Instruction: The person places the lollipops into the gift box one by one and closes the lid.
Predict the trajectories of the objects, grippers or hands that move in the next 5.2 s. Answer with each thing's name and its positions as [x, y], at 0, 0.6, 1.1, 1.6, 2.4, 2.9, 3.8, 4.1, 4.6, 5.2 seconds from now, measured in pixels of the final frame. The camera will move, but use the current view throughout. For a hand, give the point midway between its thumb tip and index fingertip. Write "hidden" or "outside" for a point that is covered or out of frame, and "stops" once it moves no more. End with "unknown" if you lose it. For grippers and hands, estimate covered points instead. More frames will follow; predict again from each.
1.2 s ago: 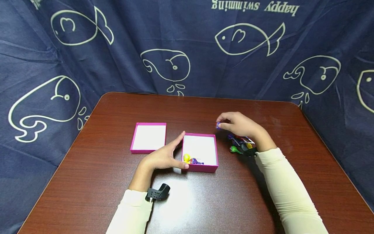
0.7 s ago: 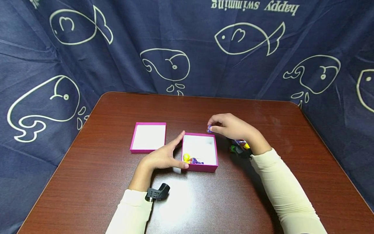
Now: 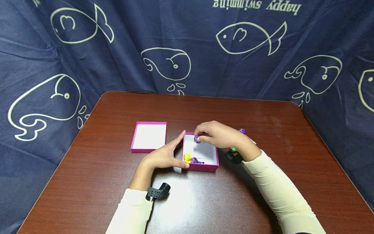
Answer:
purple lollipop: [198, 139] [194, 146] [193, 151] stops
right hand: [200, 141] [196, 148] [195, 152] [195, 152] [196, 153] [196, 152] [196, 148] [204, 141] [225, 137] [235, 146]

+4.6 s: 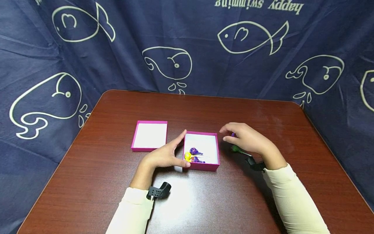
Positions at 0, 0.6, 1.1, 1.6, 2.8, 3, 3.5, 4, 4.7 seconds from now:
green lollipop: [235, 148] [235, 148] [235, 149] [235, 149] [232, 145] [231, 144] [225, 140] [218, 138] [206, 136]
purple lollipop: [233, 135] [227, 139] [229, 144] [228, 144] [228, 144] [228, 144] hidden hidden hidden
right hand: [226, 137] [235, 146] [238, 149] [238, 151] [235, 147] [234, 146] [228, 142] [220, 140] [207, 139]

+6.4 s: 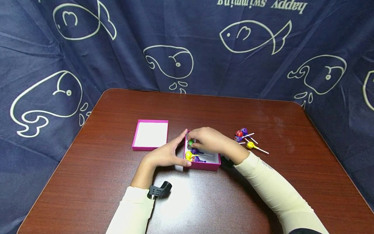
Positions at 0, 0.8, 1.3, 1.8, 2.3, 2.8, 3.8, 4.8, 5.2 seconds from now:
right hand: [194, 145] [193, 146] [195, 146] [196, 149] [196, 150] [200, 143] [231, 138] [231, 144] [231, 144]

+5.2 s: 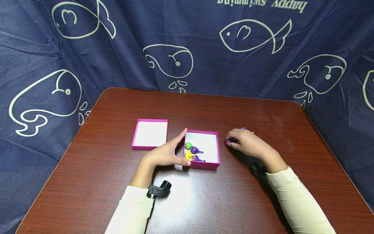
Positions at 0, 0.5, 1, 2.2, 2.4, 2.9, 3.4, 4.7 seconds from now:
purple lollipop: [228, 142] [228, 140] [227, 140] [212, 132] [208, 132] [200, 135] [197, 138] [195, 143]
right hand: [231, 143] [231, 141] [230, 140] [215, 132] [210, 133] [202, 136] [199, 140] [200, 144]

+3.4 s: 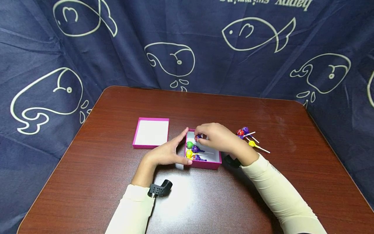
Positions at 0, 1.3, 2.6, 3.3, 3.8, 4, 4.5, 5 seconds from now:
purple lollipop: [199, 138] [197, 142] [195, 142] [191, 139] stops
right hand: [200, 140] [201, 144] [198, 144] [195, 146] [197, 147] [197, 150] [197, 150] [211, 138]

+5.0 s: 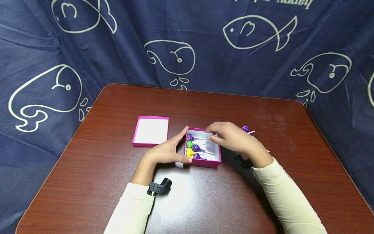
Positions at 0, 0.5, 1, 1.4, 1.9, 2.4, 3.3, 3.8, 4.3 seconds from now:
purple lollipop: [245, 129] [245, 129] [245, 129] [245, 129] [245, 129] [247, 123] [241, 119] [229, 119] [215, 124]
right hand: [211, 137] [232, 128] [247, 125] [249, 127] [248, 129] [250, 124] [244, 119] [232, 120] [218, 124]

